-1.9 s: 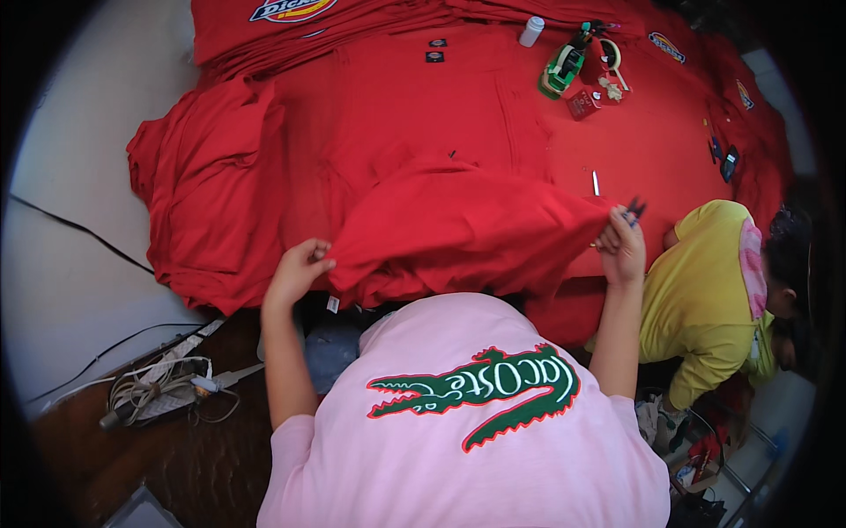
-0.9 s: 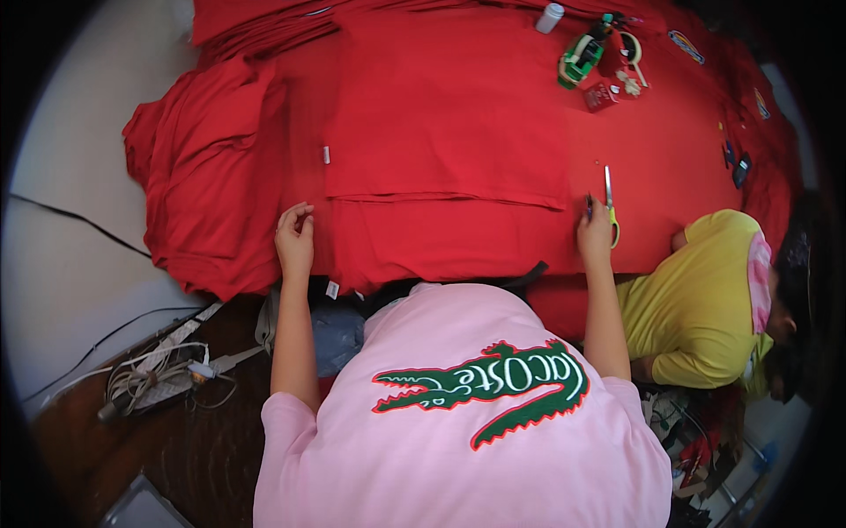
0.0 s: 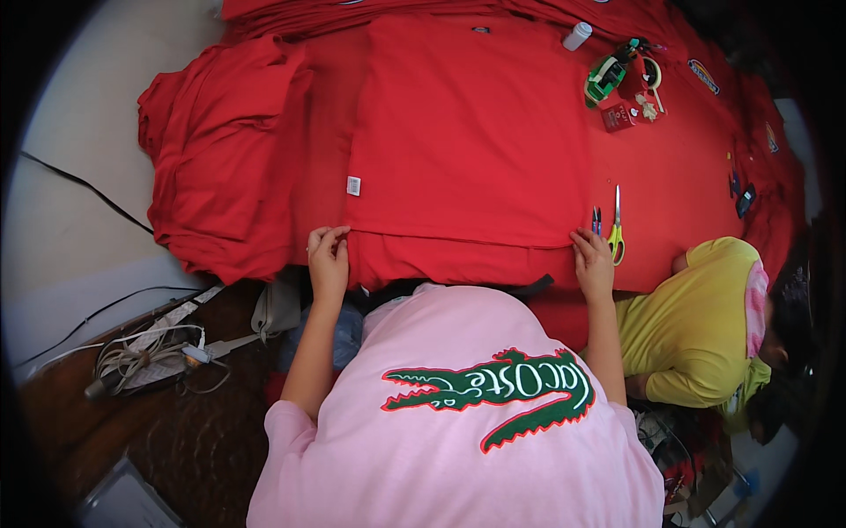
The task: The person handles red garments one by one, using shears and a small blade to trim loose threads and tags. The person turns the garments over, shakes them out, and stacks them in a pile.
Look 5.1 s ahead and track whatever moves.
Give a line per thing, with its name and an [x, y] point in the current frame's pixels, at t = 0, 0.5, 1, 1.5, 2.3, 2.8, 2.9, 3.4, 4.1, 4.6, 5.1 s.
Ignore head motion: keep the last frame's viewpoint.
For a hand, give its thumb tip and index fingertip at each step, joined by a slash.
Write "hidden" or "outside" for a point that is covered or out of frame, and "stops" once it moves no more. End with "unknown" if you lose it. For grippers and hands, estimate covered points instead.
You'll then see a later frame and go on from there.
red sleeveless Dickies shirt: [469, 139] [474, 137] [491, 133] [490, 135] [493, 102] [491, 102] [492, 104] [498, 116] stops
yellow-handled shears: [616, 230] [616, 230] [616, 230] [615, 230] [485, 172] [472, 181] [475, 182] [494, 201] [501, 202] [512, 206] [513, 211]
left hand: [345, 241]/[348, 229] [427, 249]/[442, 243] [377, 208]/[407, 193] [419, 232]/[412, 225] [423, 164]/[381, 114] [435, 180]/[377, 116] [437, 182]/[376, 116] [446, 180]/[394, 118] [466, 187]/[419, 124] [484, 199]/[441, 128] [480, 188]/[443, 129]
right hand: [578, 247]/[576, 235] [516, 237]/[519, 232] [611, 228]/[613, 224] [612, 245]/[619, 249] [499, 201]/[506, 172] [485, 214]/[497, 182] [485, 218]/[499, 183] [499, 231]/[512, 216] [508, 237]/[517, 223] [510, 239]/[531, 227] [516, 243]/[532, 237]

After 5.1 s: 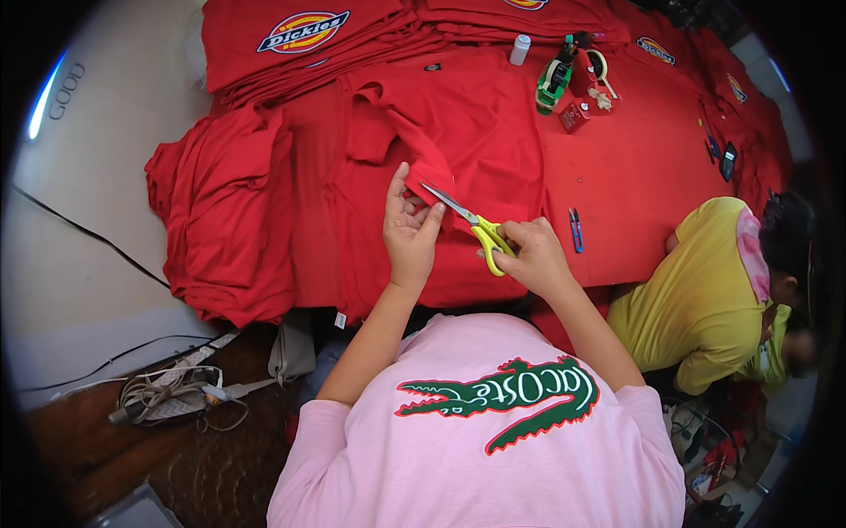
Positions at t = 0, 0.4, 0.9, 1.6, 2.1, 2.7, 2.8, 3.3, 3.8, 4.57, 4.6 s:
red sleeveless Dickies shirt: [460, 145] [460, 144] [454, 152] [420, 161] [534, 150] [433, 137] [433, 152] [430, 180] [437, 172] [432, 150] [419, 158]
yellow-handled shears: [476, 222] [472, 218] [592, 199] [598, 205] stops
left hand: [446, 209]/[404, 164] [449, 214]/[399, 164] [411, 214]/[397, 177] [451, 208]/[408, 141] [287, 234]/[301, 160] [285, 237]/[261, 201] [300, 251]/[297, 223] [305, 272]/[315, 248] [362, 259]/[370, 238] [371, 196]/[342, 173] [372, 192]/[352, 174]
right hand: [491, 252]/[505, 245] [486, 247]/[501, 241] [588, 212]/[600, 217] [389, 137]/[336, 100] [744, 66]/[721, 37] [607, 204]/[601, 173] [576, 231]/[571, 204] [553, 255]/[556, 230] [521, 260]/[514, 232] [388, 231]/[392, 239] [402, 242]/[391, 235]

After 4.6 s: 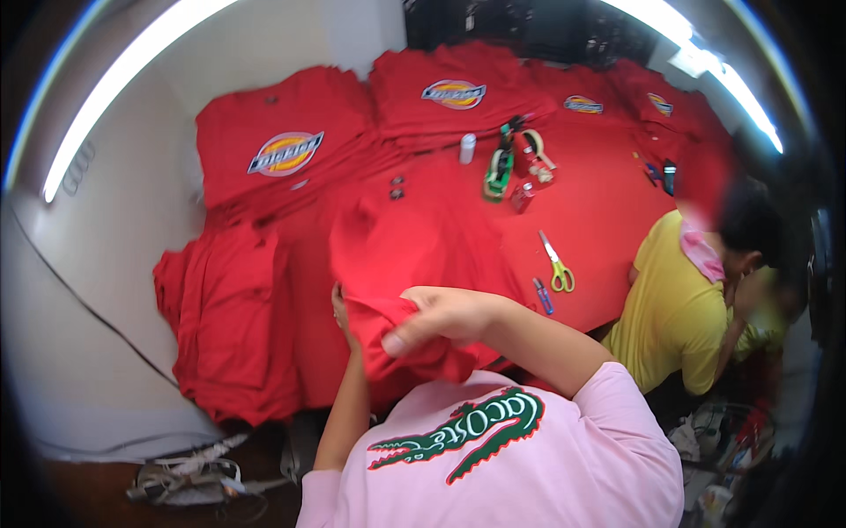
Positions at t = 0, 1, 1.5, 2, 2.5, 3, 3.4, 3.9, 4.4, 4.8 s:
red sleeveless Dickies shirt: [397, 264] [464, 296] [378, 217] [379, 187] [421, 132] [415, 284] [412, 292] stops
left hand: [360, 299]/[341, 285] [362, 386]/[356, 388] [237, 349]/[199, 343] [52, 365]/[44, 296] [110, 229]/[104, 207] [346, 414]/[338, 404] [368, 359]/[366, 345] [375, 298]/[353, 271] [391, 290]/[378, 265] [360, 322]/[339, 301]
right hand: [397, 333]/[386, 331] [560, 223]/[548, 228] [583, 198]/[577, 197] unknown

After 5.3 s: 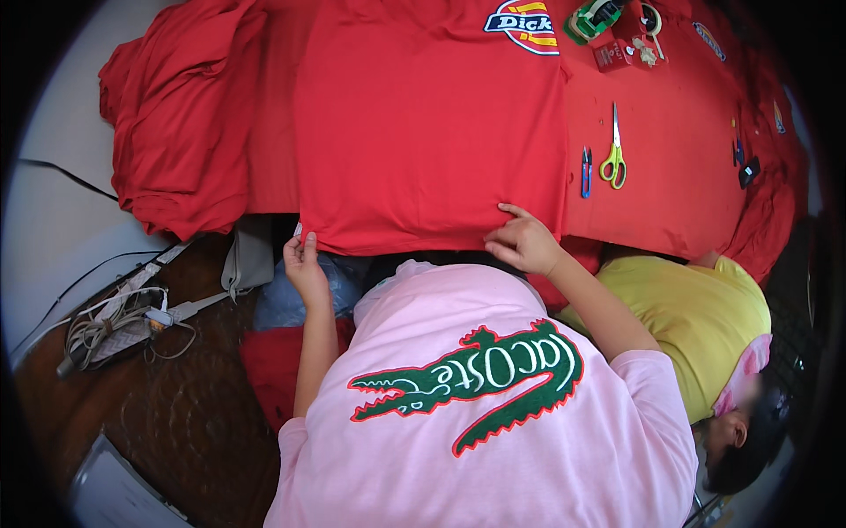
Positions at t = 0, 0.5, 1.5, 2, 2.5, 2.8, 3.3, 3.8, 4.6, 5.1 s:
red sleeveless Dickies shirt: [430, 125] [453, 97] [438, 109] [425, 112] [432, 112] [432, 112] [432, 112] [432, 112] outside outside
left hand: [312, 235]/[306, 236] [312, 159]/[329, 137] [368, 82]/[350, 52] [297, 138]/[290, 121] [398, 86]/[411, 59] [395, 34]/[396, 7] [389, 136]/[381, 94] [344, 247]/[343, 236] [371, 54]/[360, 23] unknown
right hand: [486, 245]/[487, 241] [312, 144]/[315, 139] [540, 133]/[558, 108] [481, 116]/[511, 81] [398, 111]/[394, 74] [470, 55]/[485, 27] [451, 154]/[459, 112] [434, 251]/[436, 216] unknown

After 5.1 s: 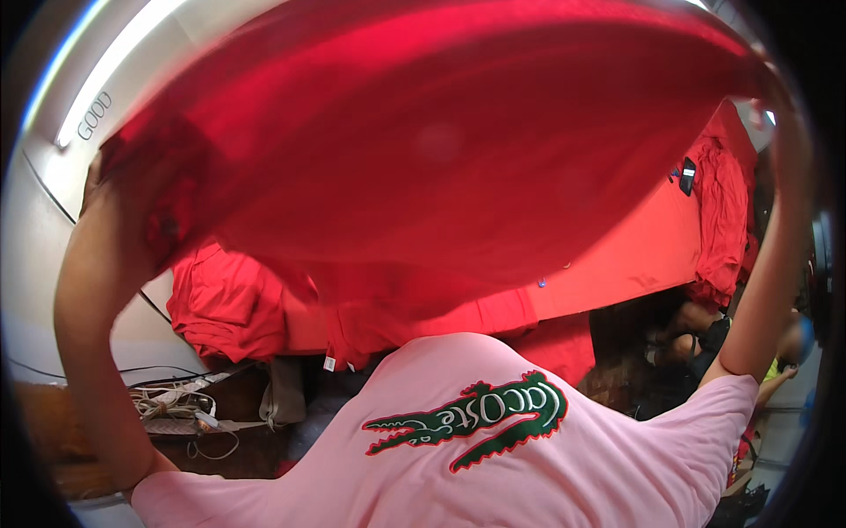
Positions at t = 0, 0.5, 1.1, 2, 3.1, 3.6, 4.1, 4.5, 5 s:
red sleeveless Dickies shirt: [436, 158] [410, 175] [415, 208] [413, 274] [406, 304] [408, 276] [401, 268] [415, 230] [398, 227]
left hand: [142, 211]/[173, 138] [117, 297]/[125, 241] [160, 305]/[145, 305] [316, 379]/[310, 381] [328, 438]/[324, 438] [314, 278]/[302, 267] [315, 223]/[329, 226] [308, 154]/[325, 150] [314, 178]/[328, 175]

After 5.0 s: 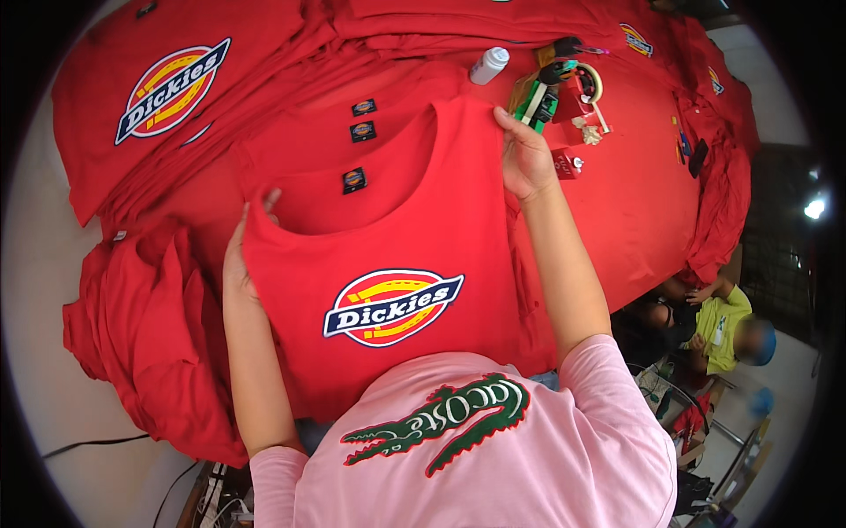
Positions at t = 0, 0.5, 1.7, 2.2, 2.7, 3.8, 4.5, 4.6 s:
red sleeveless Dickies shirt: [390, 284] [380, 276] [385, 279] [381, 278] [407, 285] [379, 315] [399, 299] [400, 295]
small blue thread snips: [552, 298] [552, 298] [552, 298] [552, 298] [552, 286] [481, 304] [562, 249] [561, 248]
left hand: [239, 210]/[258, 199] [233, 198]/[215, 182] [231, 183]/[267, 176] [208, 173]/[255, 168] [368, 145]/[372, 142] [420, 281]/[442, 255] [430, 264]/[431, 263] [428, 268]/[424, 271]
right hand: [501, 114]/[489, 108] [462, 118]/[445, 120] [462, 153]/[463, 163] [460, 101]/[445, 113] [551, 288]/[559, 284] [464, 299]/[472, 289] [552, 246]/[564, 246] [553, 247]/[565, 246]

